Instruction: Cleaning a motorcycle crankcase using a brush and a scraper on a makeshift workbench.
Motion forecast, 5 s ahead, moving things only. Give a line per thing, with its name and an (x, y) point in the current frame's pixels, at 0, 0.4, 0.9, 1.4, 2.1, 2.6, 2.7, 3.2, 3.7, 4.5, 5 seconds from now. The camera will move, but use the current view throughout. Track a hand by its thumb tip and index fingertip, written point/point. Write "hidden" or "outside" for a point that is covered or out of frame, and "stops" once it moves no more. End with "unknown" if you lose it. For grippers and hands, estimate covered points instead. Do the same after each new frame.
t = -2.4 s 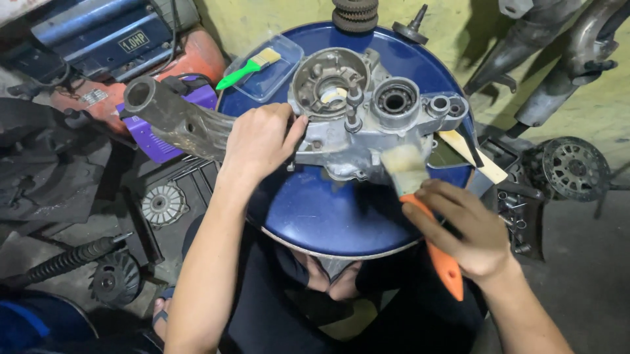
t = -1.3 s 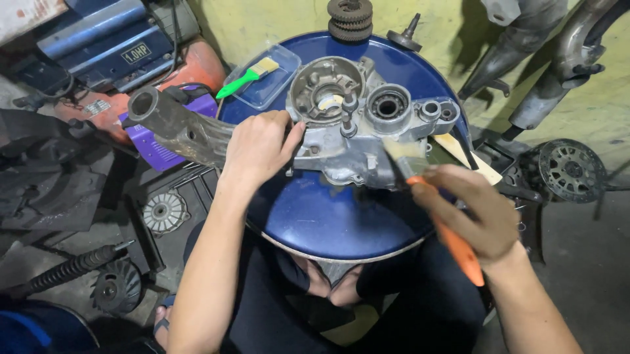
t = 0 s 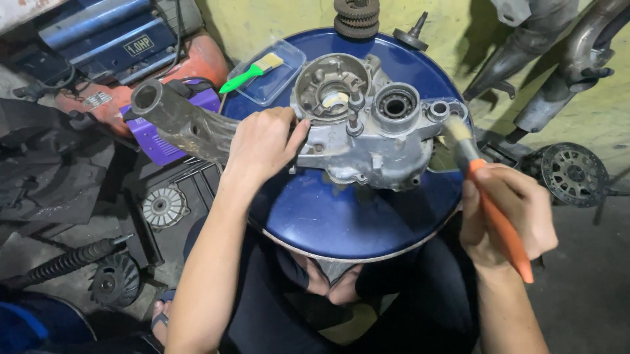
orange-handled paintbrush: (485, 192) (433, 213) (375, 214) (426, 215) (390, 221) (447, 212) (455, 209) (441, 207) (385, 208) (462, 202) (414, 219)
right hand: (465, 180)/(473, 177) (413, 201)/(417, 195) (366, 214)/(358, 200) (418, 202)/(412, 200) (379, 212)/(375, 205) (429, 203)/(433, 197) (441, 201)/(445, 194) (423, 195)/(426, 190) (372, 201)/(365, 195) (450, 192)/(452, 185) (401, 209)/(401, 204)

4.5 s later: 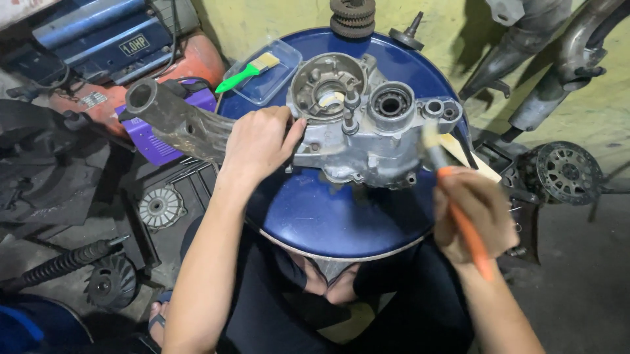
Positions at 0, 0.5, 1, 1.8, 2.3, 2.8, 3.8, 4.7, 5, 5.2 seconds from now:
orange-handled paintbrush: (456, 200) (409, 217) (399, 207) (434, 211) (410, 211) (485, 193) (439, 202) (424, 199) (415, 217) (416, 224)
right hand: (444, 190)/(446, 183) (395, 207)/(396, 202) (385, 201)/(382, 193) (416, 203)/(418, 196) (392, 204)/(393, 195) (473, 184)/(476, 174) (427, 189)/(425, 181) (411, 180)/(407, 175) (398, 205)/(398, 195) (401, 211)/(402, 204)

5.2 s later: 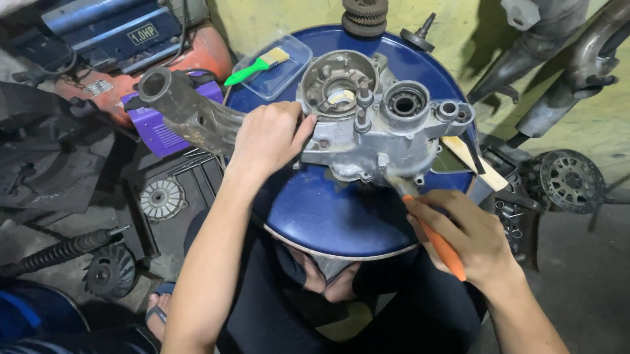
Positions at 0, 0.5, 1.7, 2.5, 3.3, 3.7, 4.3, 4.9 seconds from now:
orange-handled paintbrush: (426, 226) (427, 208) (439, 211) (448, 215) (478, 196) (471, 204) (494, 190) (458, 216)
right hand: (412, 212)/(413, 206) (413, 188)/(409, 179) (419, 199)/(420, 192) (432, 204)/(427, 202) (451, 177)/(448, 169) (446, 191)/(446, 186) (461, 171)/(464, 164) (434, 207)/(434, 200)

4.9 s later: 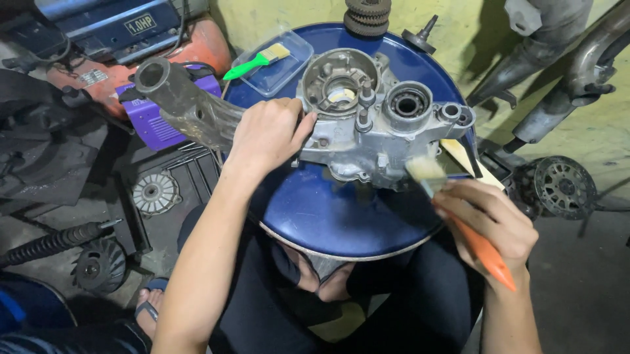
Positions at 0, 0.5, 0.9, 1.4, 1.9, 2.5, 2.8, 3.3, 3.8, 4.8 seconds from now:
orange-handled paintbrush: (458, 219) (450, 207) (416, 222) (409, 223) (371, 209) (348, 221) (357, 208) (345, 221) (365, 208) (422, 199)
right hand: (434, 210)/(435, 203) (434, 181)/(425, 184) (411, 200)/(399, 192) (414, 197)/(388, 187) (364, 179)/(353, 181) (348, 211)/(335, 194) (356, 201)/(341, 180) (346, 221)/(332, 201) (370, 185)/(343, 177) (395, 167)/(395, 162)

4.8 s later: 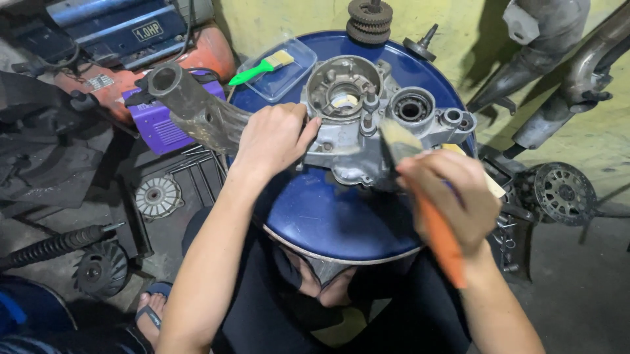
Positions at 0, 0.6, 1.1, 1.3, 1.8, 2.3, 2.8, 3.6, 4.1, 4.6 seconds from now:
orange-handled paintbrush: (425, 200) (445, 198) (507, 176) (536, 159) (502, 170) (535, 36) (547, 75) (532, 64) (524, 101) (547, 65)
right hand: (399, 168)/(399, 163) (426, 180)/(435, 160) (473, 157)/(489, 142) (501, 139)/(519, 125) (461, 149)/(470, 137) (483, 37)/(482, 34) (497, 79)/(486, 82) (486, 55)/(483, 59) (480, 112)/(469, 114) (495, 58)/(495, 60)

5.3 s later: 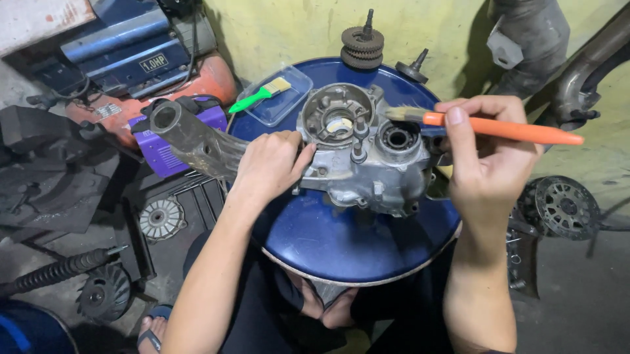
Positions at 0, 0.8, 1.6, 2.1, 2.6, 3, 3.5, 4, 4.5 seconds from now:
orange-handled paintbrush: (480, 126) (470, 191) (397, 104) (351, 101) (352, 61) (352, 86) (372, 69) (380, 88) (386, 74)
right hand: (455, 109)/(459, 111) (436, 164)/(435, 175) (374, 101)/(379, 122) (347, 106)/(371, 111) (351, 68)/(372, 75) (347, 91)/(366, 94) (367, 71)/(376, 79) (369, 80)/(384, 91) (373, 67)/(392, 80)

